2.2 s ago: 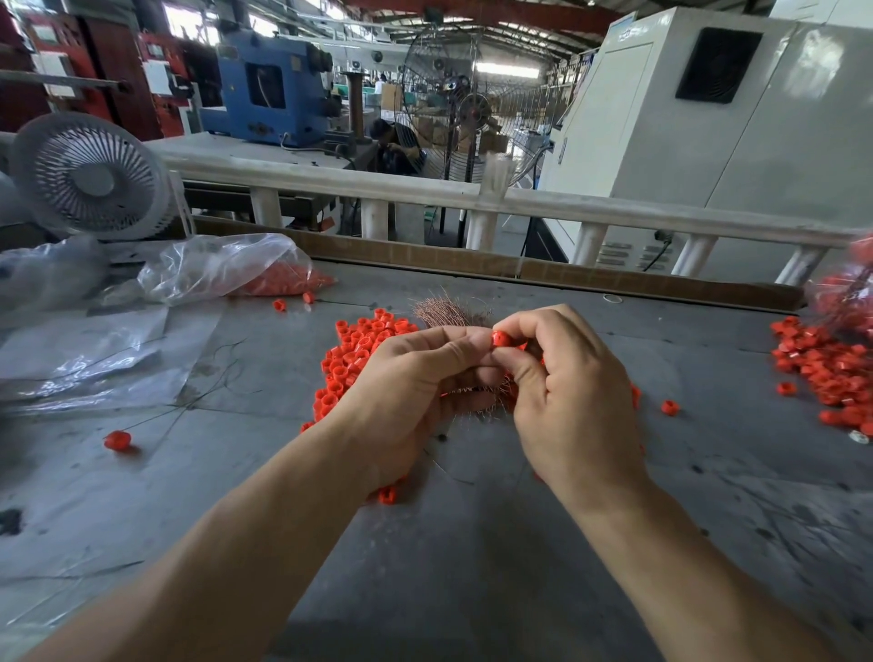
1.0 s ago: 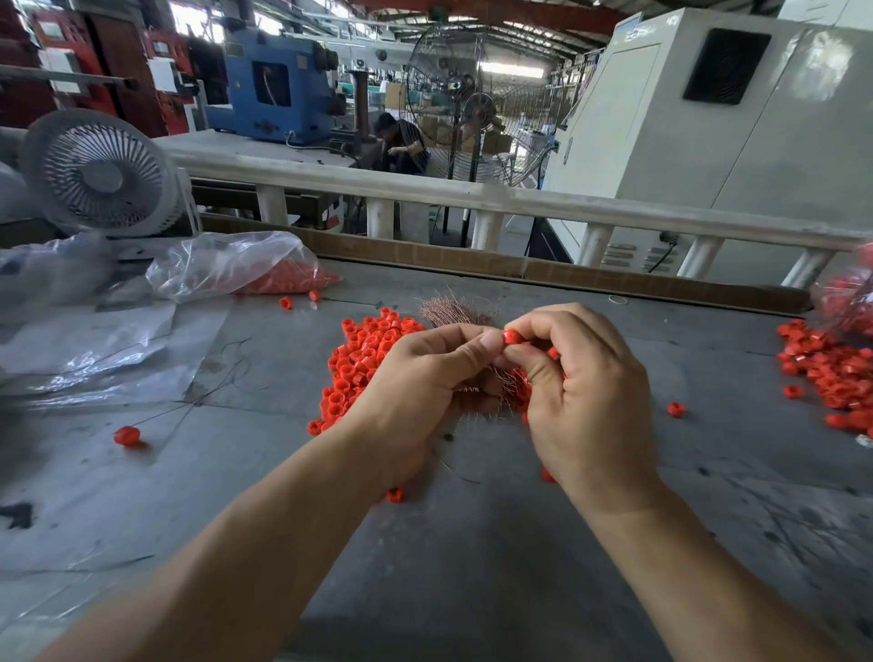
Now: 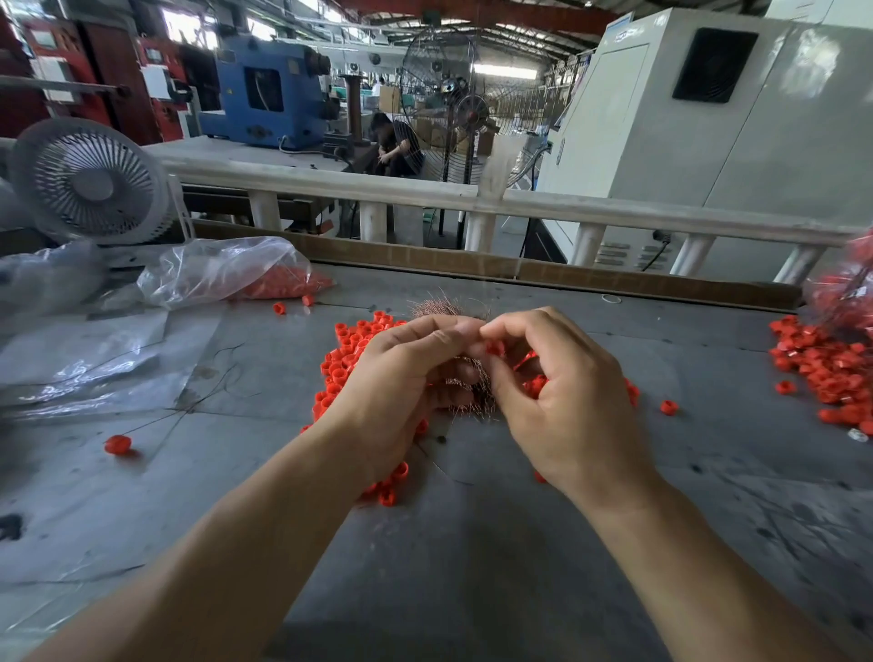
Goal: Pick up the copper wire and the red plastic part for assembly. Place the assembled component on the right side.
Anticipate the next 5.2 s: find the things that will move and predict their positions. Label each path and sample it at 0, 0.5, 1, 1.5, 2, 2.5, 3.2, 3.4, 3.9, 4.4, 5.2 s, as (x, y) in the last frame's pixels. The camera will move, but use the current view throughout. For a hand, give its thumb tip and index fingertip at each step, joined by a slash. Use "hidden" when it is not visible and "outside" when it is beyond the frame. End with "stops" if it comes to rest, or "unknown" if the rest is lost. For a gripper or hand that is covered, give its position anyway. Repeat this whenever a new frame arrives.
red plastic seal with copper wire: (495, 348) (489, 365) (508, 354) (566, 372) (624, 390) (681, 408) stops
left hand: (470, 333)/(485, 334) (430, 310)/(434, 321) (411, 306)/(420, 311) (415, 322)/(424, 319) (411, 334)/(422, 334) (468, 396)/(433, 420) (407, 363)/(403, 369) (412, 393)/(414, 391) (418, 407)/(427, 396) (421, 367)/(422, 367) (455, 351)/(472, 319)
right hand: (487, 351)/(489, 336) (490, 376)/(476, 357) (507, 360)/(501, 345) (690, 394)/(679, 378) (647, 358)/(639, 356) (489, 384)/(487, 382) (460, 418)/(448, 416) (467, 406)/(450, 404) (463, 399)/(449, 395) (465, 383)/(449, 381) (515, 342)/(500, 319)

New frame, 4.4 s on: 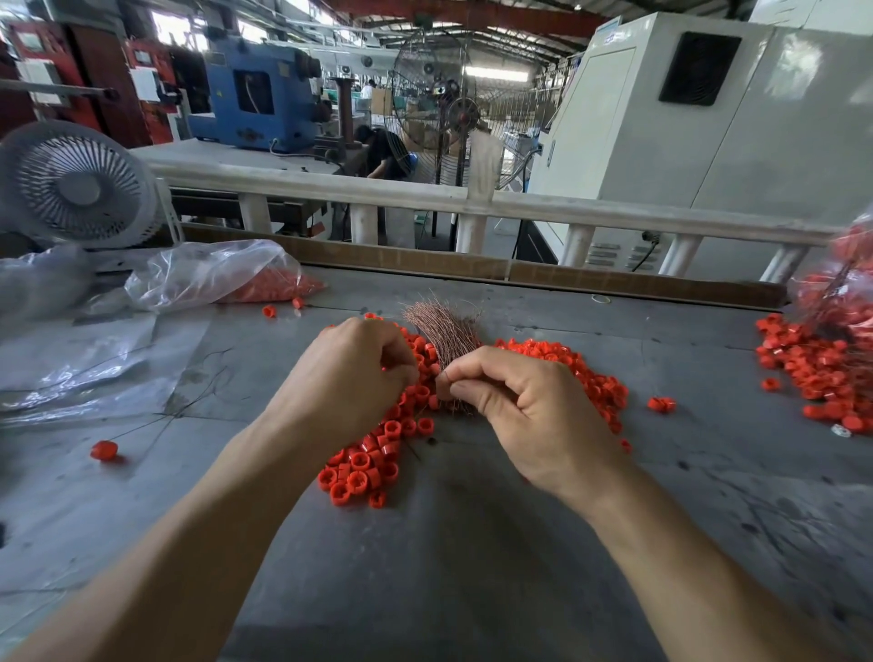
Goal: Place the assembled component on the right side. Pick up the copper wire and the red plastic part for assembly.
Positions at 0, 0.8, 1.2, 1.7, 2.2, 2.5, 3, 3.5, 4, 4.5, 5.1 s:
red plastic cap: hidden (448, 331) (456, 334) (466, 334) (475, 335) (475, 339) (470, 339) stops
thin copper wire: hidden (486, 354) (476, 349) (477, 347) (483, 346) (483, 350) (481, 352) (479, 349) (518, 340) hidden hidden
left hand: (411, 369)/(412, 368) (444, 353)/(460, 320) (453, 354)/(465, 326) (467, 356)/(464, 327) (460, 348)/(470, 323) (452, 347)/(469, 328) (458, 349)/(476, 332) (457, 337)/(469, 324) (455, 340)/(468, 328) stops
right hand: (455, 384)/(438, 382) (503, 343)/(488, 320) (488, 343)/(481, 342) (483, 343)/(480, 349) (486, 343)/(484, 350) (488, 343)/(486, 352) (495, 342)/(484, 348) (498, 353)/(479, 330) (573, 339)/(579, 349) (539, 417)/(555, 408) (563, 401)/(566, 412)

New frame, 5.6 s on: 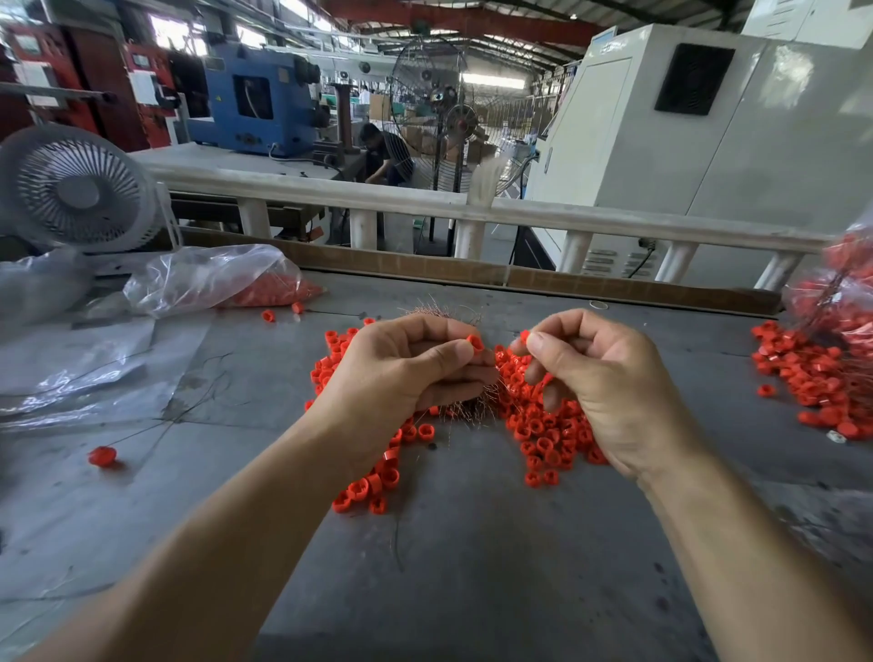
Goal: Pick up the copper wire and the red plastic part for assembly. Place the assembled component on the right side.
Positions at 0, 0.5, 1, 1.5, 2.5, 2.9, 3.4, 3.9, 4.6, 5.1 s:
red plastic cap: (473, 343) (480, 343) (482, 341) (480, 346) (480, 347) (482, 349) (622, 351) hidden hidden (685, 422)
small red plastic insert: (525, 337) (494, 336) (485, 337) (482, 342) (481, 346) (484, 347) (622, 351) hidden hidden (685, 421)
left hand: (466, 351)/(477, 343) (475, 349)/(483, 341) (479, 353)/(485, 341) (474, 351)/(485, 352) (466, 341)/(484, 362) (469, 352)/(477, 350) (418, 339)/(431, 340) (418, 343)/(427, 352) (435, 409)/(422, 406) (456, 369)/(453, 377)
right hand: (529, 343)/(531, 344) (502, 340)/(498, 333) (496, 350)/(491, 344) (480, 358)/(482, 341) (481, 351)/(487, 347) (475, 362)/(480, 341) (618, 356)/(615, 346) (681, 408)/(672, 397) (543, 349)/(536, 353) (497, 365)/(488, 350)

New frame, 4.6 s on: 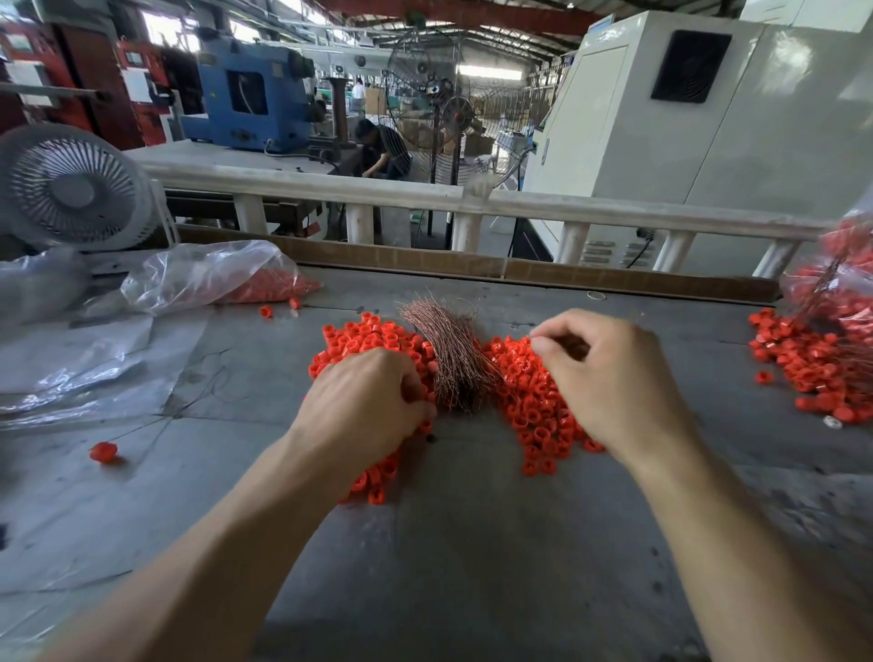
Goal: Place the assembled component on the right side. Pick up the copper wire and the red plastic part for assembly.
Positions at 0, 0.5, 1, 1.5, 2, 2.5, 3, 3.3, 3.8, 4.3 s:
red plastic cap: hidden hidden hidden hidden hidden hidden (452, 327) (461, 326) (465, 324) (474, 325)
thin copper wire: hidden hidden (478, 351) (470, 352) (483, 355) (480, 351) (487, 332) (479, 336) (476, 335) (483, 336)
left hand: (432, 401)/(420, 398) (452, 361)/(449, 368) (456, 334)/(457, 338) (431, 312)/(426, 332) (432, 387)/(430, 388) (440, 405)/(437, 391) (454, 349)/(463, 317) (462, 347)/(470, 313) (471, 346)/(467, 314) (457, 334)/(473, 310)
right hand: (539, 339)/(531, 343) (493, 356)/(484, 340) (487, 356)/(481, 351) (484, 348)/(477, 361) (493, 351)/(489, 367) (490, 349)/(486, 365) (499, 329)/(490, 335) (491, 332)/(483, 342) (481, 335)/(477, 344) (489, 330)/(487, 341)

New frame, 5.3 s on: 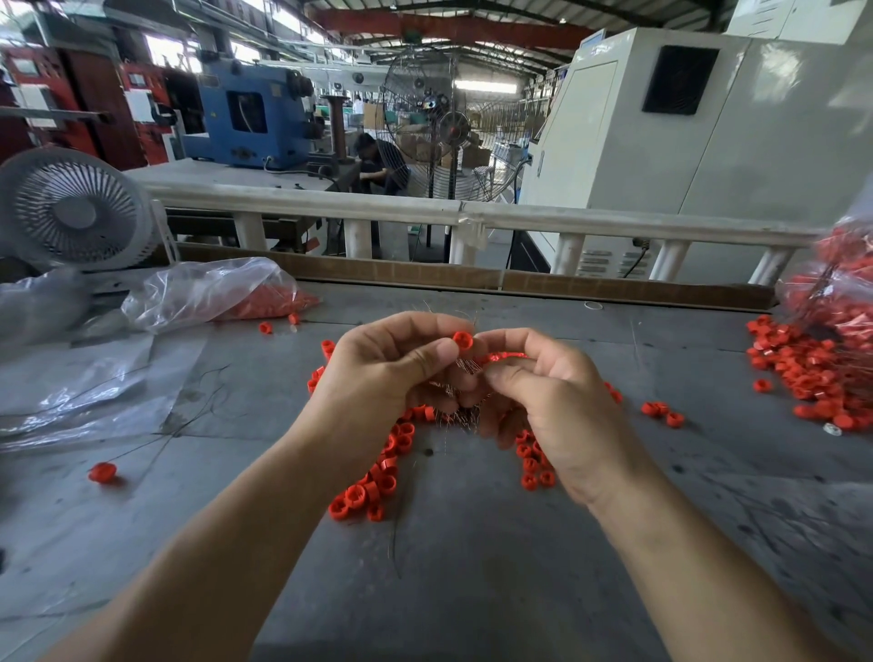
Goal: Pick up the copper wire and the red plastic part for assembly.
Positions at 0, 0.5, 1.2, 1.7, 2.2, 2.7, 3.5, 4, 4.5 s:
thin copper wire: (473, 364) (510, 363) hidden hidden hidden hidden hidden hidden hidden
small red plastic insert: hidden hidden hidden hidden (508, 339) (503, 333) (490, 335) (478, 341) (476, 338)
left hand: (452, 349)/(466, 332) (454, 357)/(469, 348) (456, 358)/(471, 351) (457, 360)/(473, 354) (463, 357)/(477, 350) (459, 351)/(474, 345) (462, 357)/(470, 343) (468, 358)/(476, 341) (468, 354)/(478, 339)
right hand: (489, 366)/(468, 348) (540, 363)/(539, 369) (523, 437)/(543, 440) (531, 465)/(547, 460) (511, 344)/(506, 333) (508, 335)/(500, 334) (489, 346)/(492, 333) (485, 355)/(480, 341) (485, 352)/(475, 336)

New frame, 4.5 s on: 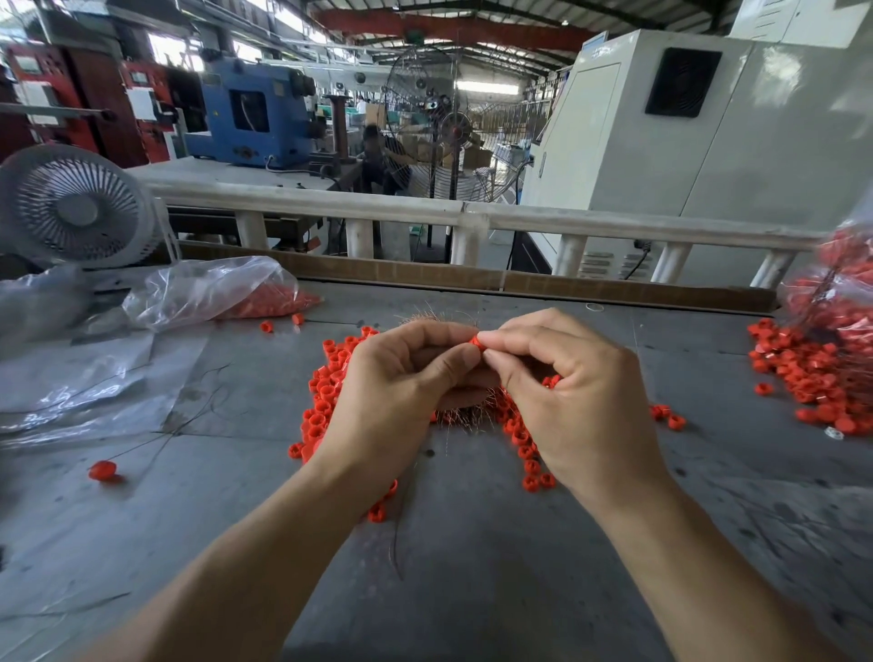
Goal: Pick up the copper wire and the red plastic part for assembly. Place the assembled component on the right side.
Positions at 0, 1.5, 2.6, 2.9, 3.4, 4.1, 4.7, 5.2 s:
red plastic cap: (477, 341) (481, 350) (604, 351) (616, 362) (638, 381) (671, 411) hidden hidden
small red plastic insert: (479, 338) (482, 348) (604, 351) (616, 362) (638, 381) (671, 409) hidden hidden
thin copper wire: hidden hidden hidden hidden hidden hidden (545, 325) (582, 297)
left hand: (471, 355)/(481, 340) (472, 349)/(486, 368) (433, 361)/(451, 360) (425, 358)/(443, 356) (415, 362)/(429, 362) (462, 399)/(446, 413) (411, 364)/(409, 377) (420, 433)/(412, 426)
right hand: (488, 353)/(478, 337) (484, 354)/(488, 353) (604, 355)/(600, 344) (666, 397)/(655, 382) (625, 372)/(613, 366) (485, 389)/(470, 373) (556, 323)/(537, 316) (595, 300)/(573, 287)

